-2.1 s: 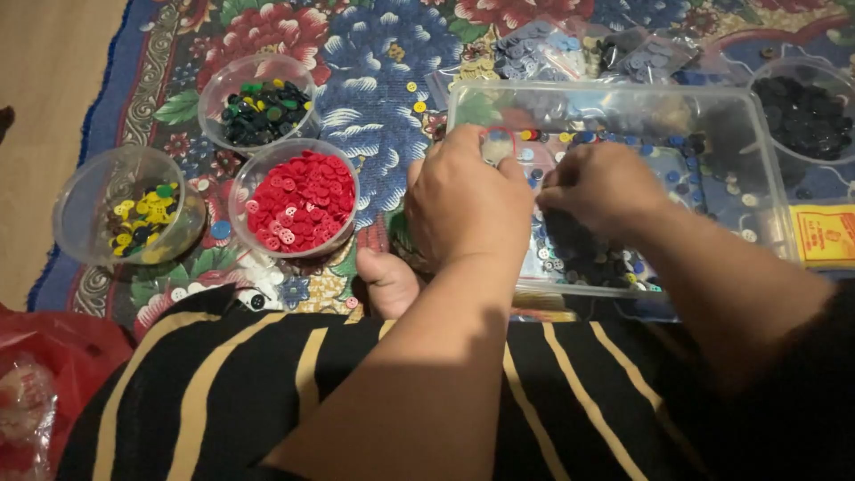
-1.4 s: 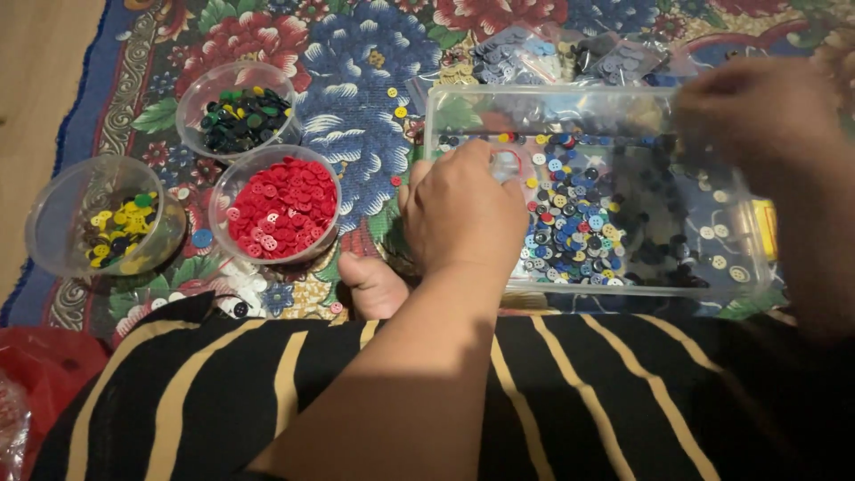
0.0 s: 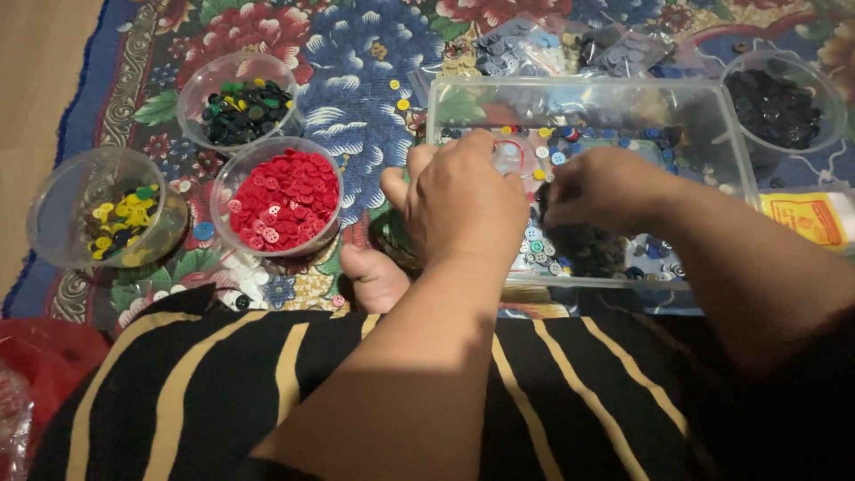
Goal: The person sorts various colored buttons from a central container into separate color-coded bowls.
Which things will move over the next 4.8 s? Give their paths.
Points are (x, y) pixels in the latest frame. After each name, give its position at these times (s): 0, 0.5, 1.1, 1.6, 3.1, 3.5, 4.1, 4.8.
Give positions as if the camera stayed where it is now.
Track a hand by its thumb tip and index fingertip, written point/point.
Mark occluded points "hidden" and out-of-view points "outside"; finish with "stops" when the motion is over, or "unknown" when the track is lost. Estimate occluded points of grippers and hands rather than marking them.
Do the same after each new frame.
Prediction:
small clear zip bag with red seal: (510, 156) (510, 161) (509, 166) (511, 166) (519, 170) (525, 173) (526, 183) (522, 176)
left hand: (502, 175)/(494, 156) (509, 176)/(496, 152) (511, 181)/(497, 165) (511, 180)/(501, 168) (523, 182)/(507, 164) (533, 183)/(514, 178) (534, 196)/(511, 172) (519, 201)/(505, 169)
right hand: (558, 223)/(558, 216) (811, 113)/(799, 100) (602, 193)/(598, 186) (655, 122)/(647, 122) (709, 80)/(705, 83) (803, 116)/(790, 76) (567, 238)/(575, 230) (611, 124)/(601, 107)

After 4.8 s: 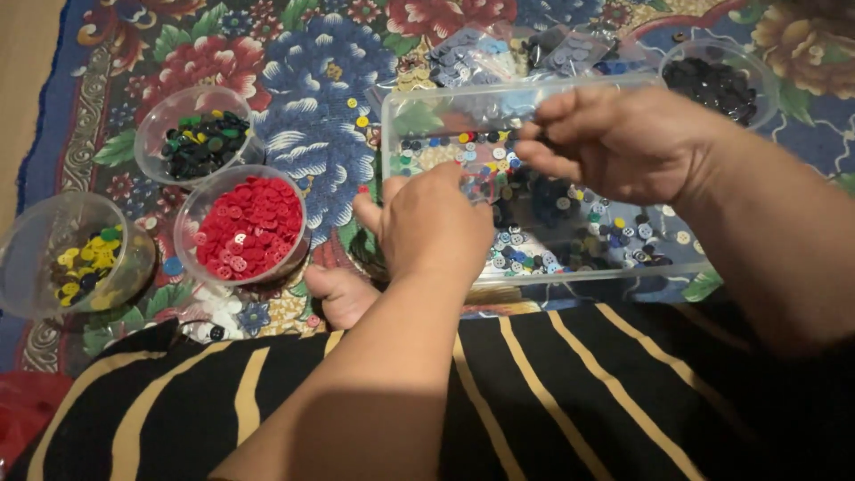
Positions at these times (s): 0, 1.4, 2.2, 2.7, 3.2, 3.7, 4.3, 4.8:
left hand: (475, 210)/(461, 180) (465, 191)/(456, 171) (465, 193)/(457, 172) (465, 193)/(458, 171) (470, 191)/(464, 175) (464, 198)/(460, 177) (469, 199)/(469, 182) (479, 200)/(473, 191)
right hand: (553, 130)/(543, 114) (526, 192)/(520, 190) (535, 158)/(535, 155) (517, 156)/(519, 167) (732, 81)/(735, 76) (582, 155)/(582, 155) (555, 153)/(553, 157) (520, 166)/(490, 154)

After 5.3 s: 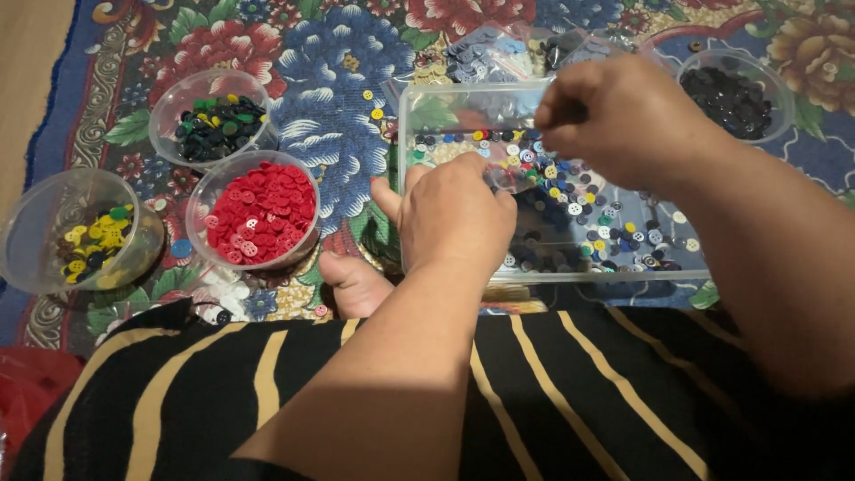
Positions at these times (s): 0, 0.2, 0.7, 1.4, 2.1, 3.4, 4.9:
small clear zip bag with red seal: (502, 178) (499, 179) (498, 178) (497, 182) (495, 178) (480, 160) (489, 174)
left hand: (495, 197)/(484, 182) (494, 197)/(483, 183) (497, 193)/(479, 176) (485, 199)/(484, 189) (491, 196)/(482, 182) (473, 176)/(464, 157) (484, 191)/(472, 169)
right hand: (551, 149)/(545, 132) (585, 159)/(583, 150) (585, 185)/(590, 180) (579, 171)/(577, 163) (554, 136)/(553, 139) (517, 202)/(507, 186) (519, 190)/(519, 177)

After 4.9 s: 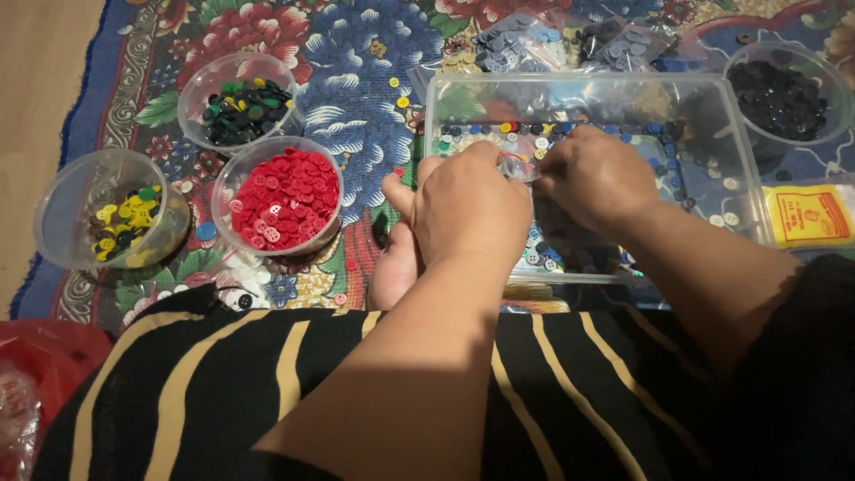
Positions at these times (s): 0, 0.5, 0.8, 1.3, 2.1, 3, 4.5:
right hand: (544, 185)/(544, 171) (544, 165)/(553, 166) (545, 169)/(548, 165) (537, 183)/(540, 168) (545, 139)/(536, 141) (575, 137)/(579, 153) (604, 156)/(615, 172)

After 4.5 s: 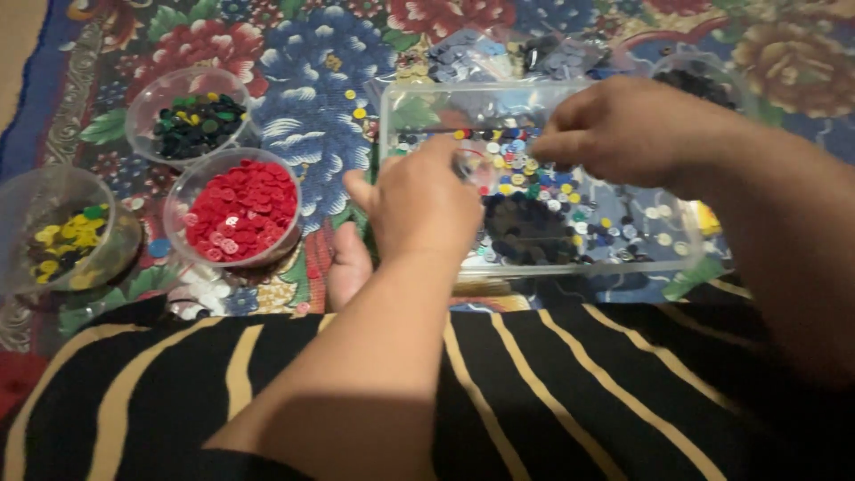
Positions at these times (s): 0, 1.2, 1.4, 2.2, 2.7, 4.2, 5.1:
small clear zip bag with red seal: (473, 168) (490, 179) (497, 190) (487, 172) (481, 160) (464, 166) (471, 166)
left hand: (461, 185)/(463, 160) (479, 176)/(475, 185) (490, 197)/(489, 193) (482, 199)/(481, 179) (477, 184)/(471, 172) (459, 176)/(461, 164) (470, 186)/(473, 191)
right hand: (543, 157)/(555, 172) (513, 182)/(521, 179) (503, 190)/(507, 191) (493, 173)/(509, 186) (508, 152)/(508, 154) (498, 200)/(496, 198) (486, 169)/(489, 173)

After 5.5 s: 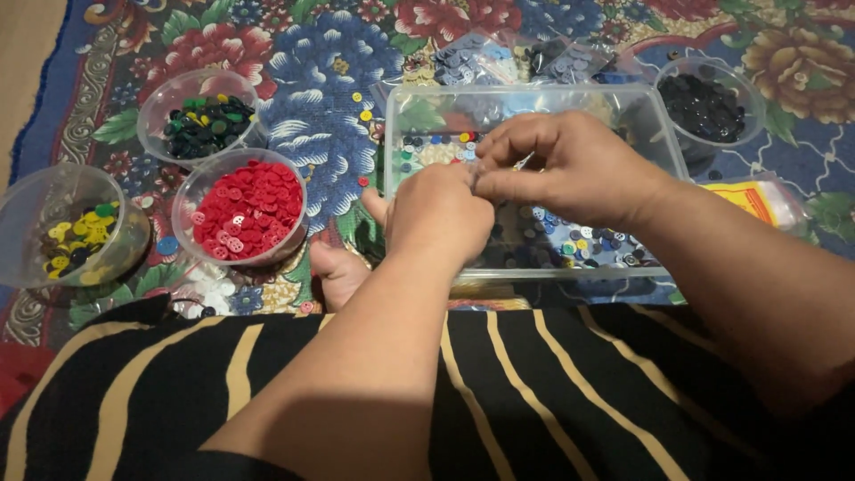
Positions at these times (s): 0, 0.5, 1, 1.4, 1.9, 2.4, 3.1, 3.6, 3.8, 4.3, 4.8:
left hand: (482, 193)/(479, 210) (478, 193)/(483, 190) (481, 192)/(481, 191) (482, 192)/(484, 186) (472, 190)/(472, 204) (481, 206)/(495, 212) (469, 184)/(453, 157) (459, 183)/(463, 163) (459, 185)/(464, 167) (465, 192)/(468, 174) (476, 197)/(471, 177)
right hand: (487, 183)/(489, 190) (492, 181)/(492, 172) (493, 180)/(489, 178) (488, 181)/(482, 176) (484, 174)/(484, 161) (489, 191)/(493, 201) (527, 199)/(519, 191) (508, 225)/(498, 220) (494, 232)/(482, 227) (513, 176)/(512, 190) (526, 148)/(523, 154)

